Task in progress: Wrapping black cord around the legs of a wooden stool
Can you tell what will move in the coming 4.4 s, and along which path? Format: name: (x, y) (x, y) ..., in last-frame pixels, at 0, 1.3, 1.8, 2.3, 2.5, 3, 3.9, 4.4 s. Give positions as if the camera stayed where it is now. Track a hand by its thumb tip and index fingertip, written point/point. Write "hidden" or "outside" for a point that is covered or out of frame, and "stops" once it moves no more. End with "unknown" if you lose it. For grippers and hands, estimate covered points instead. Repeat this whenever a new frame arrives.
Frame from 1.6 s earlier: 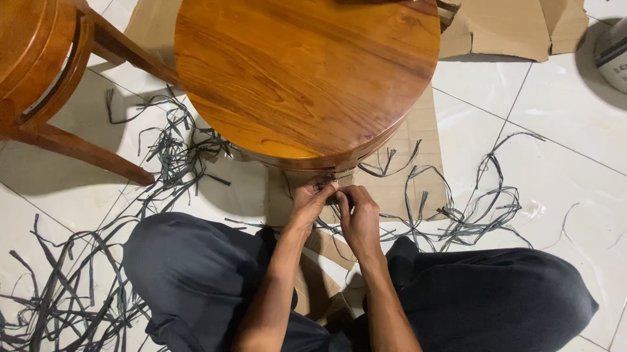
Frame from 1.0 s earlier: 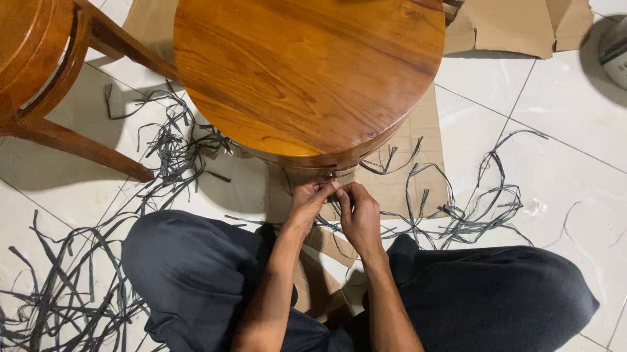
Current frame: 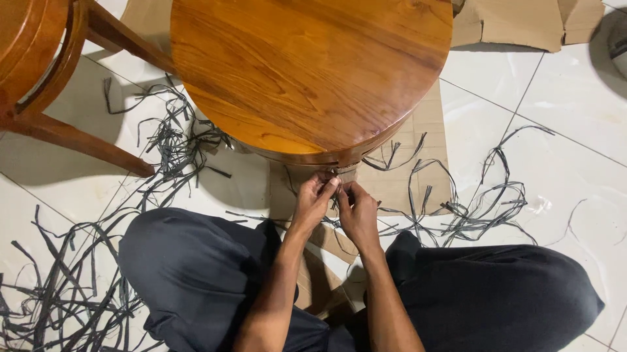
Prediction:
left hand: (338, 182)/(339, 177) (328, 180)/(328, 176) (335, 181)/(330, 179) (335, 179)/(332, 177) (335, 180)/(332, 178) (335, 176)/(329, 193) (335, 177)/(336, 181) (334, 179)/(333, 181)
right hand: (340, 191)/(336, 196) (348, 177)/(345, 178) (348, 177)/(343, 178) (337, 187)/(333, 186) (336, 189)/(332, 188) (335, 189)/(332, 189) (347, 181)/(340, 184) (345, 177)/(340, 181)

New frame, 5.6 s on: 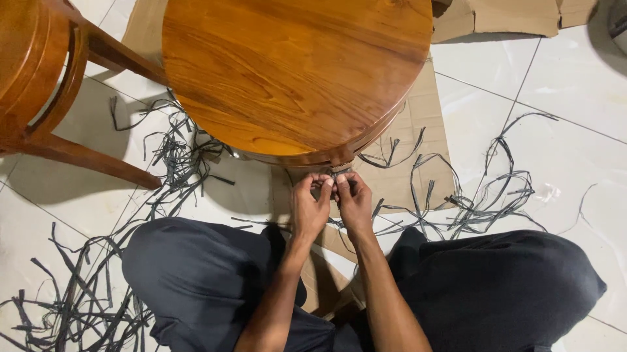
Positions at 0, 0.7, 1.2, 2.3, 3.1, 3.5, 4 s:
black plastic cord: (334, 180) (335, 181) (338, 200) (348, 215) (355, 194) (338, 189) (346, 203)
left hand: (331, 181)/(331, 180) (324, 173)/(324, 176) (315, 182)/(320, 186) (332, 223)/(331, 220) (350, 185)/(351, 190) (334, 180)/(341, 184) (308, 177)/(312, 178)
right hand: (341, 176)/(336, 182) (353, 176)/(347, 182) (354, 208)/(354, 214) (379, 169)/(386, 152) (343, 216)/(346, 215) (346, 215)/(349, 217) (385, 204)/(396, 199)

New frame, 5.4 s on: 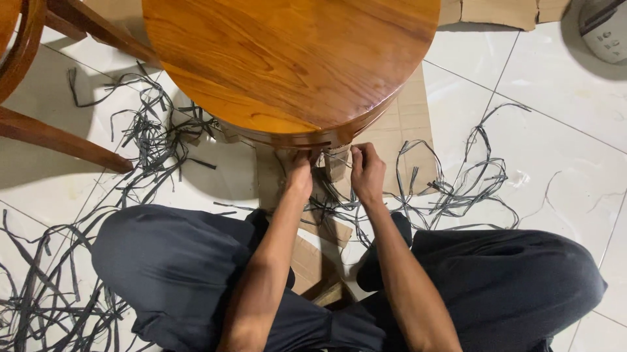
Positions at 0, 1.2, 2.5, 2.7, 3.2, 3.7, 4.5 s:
black plastic cord: (328, 171) (323, 178) (327, 184) (326, 181) (324, 184) (329, 176) (325, 171)
left hand: (308, 148)/(306, 146) (323, 168)/(333, 171) (306, 175)/(307, 184) (307, 163)/(293, 168) (306, 161)/(300, 157) (308, 163)/(309, 157) (317, 162)/(310, 169)
right hand: (356, 149)/(351, 149) (321, 190)/(312, 191) (363, 173)/(362, 180) (385, 151)/(384, 157) (373, 116)/(371, 124) (371, 154)/(367, 155) (328, 173)/(329, 167)

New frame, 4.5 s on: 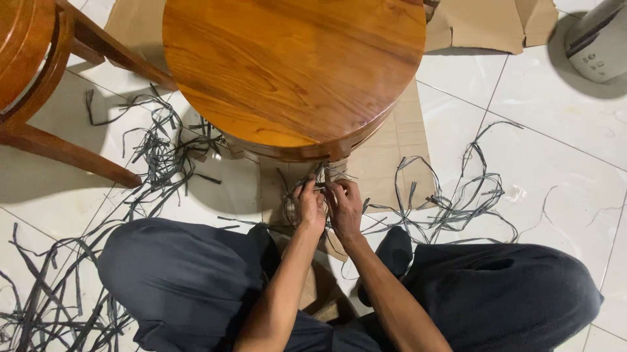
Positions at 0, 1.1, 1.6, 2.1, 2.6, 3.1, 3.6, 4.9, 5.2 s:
black plastic cord: (322, 187) (339, 190) (323, 183) stops
left hand: (315, 178)/(308, 185) (309, 171)/(296, 164) (303, 178)/(301, 179) (322, 193)/(322, 192) (321, 192)/(320, 194) (314, 193)/(321, 176) (320, 190)/(321, 178) (312, 181)/(317, 184) (299, 174)/(298, 172)
right hand: (326, 188)/(326, 183) (379, 164)/(384, 165) (334, 183)/(328, 179) (326, 183)/(326, 176) (321, 192)/(317, 179) (322, 190)/(319, 181) (327, 191)/(327, 181) (325, 194)/(325, 187) (338, 185)/(337, 186)

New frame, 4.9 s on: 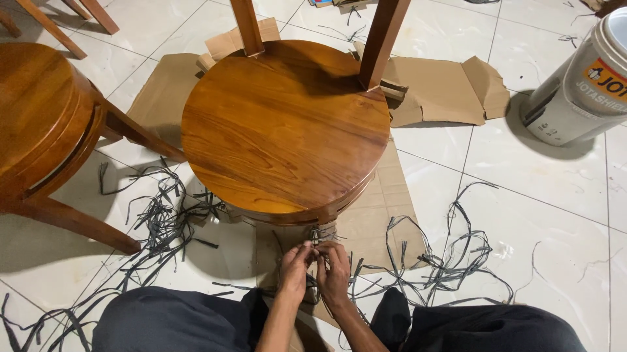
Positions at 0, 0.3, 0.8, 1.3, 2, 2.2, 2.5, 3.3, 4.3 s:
left hand: (307, 245)/(311, 248) (294, 238)/(294, 236) (308, 238)/(302, 234) (316, 242)/(315, 240) (320, 244)/(317, 242) (320, 244)/(317, 242) (317, 244)/(317, 240) (317, 247)/(315, 244) (316, 247)/(317, 250)
right hand: (318, 258)/(318, 251) (330, 249)/(330, 250) (337, 244)/(337, 246) (326, 248)/(330, 252) (328, 248)/(330, 249) (329, 242)/(328, 242) (324, 247)/(323, 247) (328, 246)/(327, 243) (327, 248)/(326, 240)

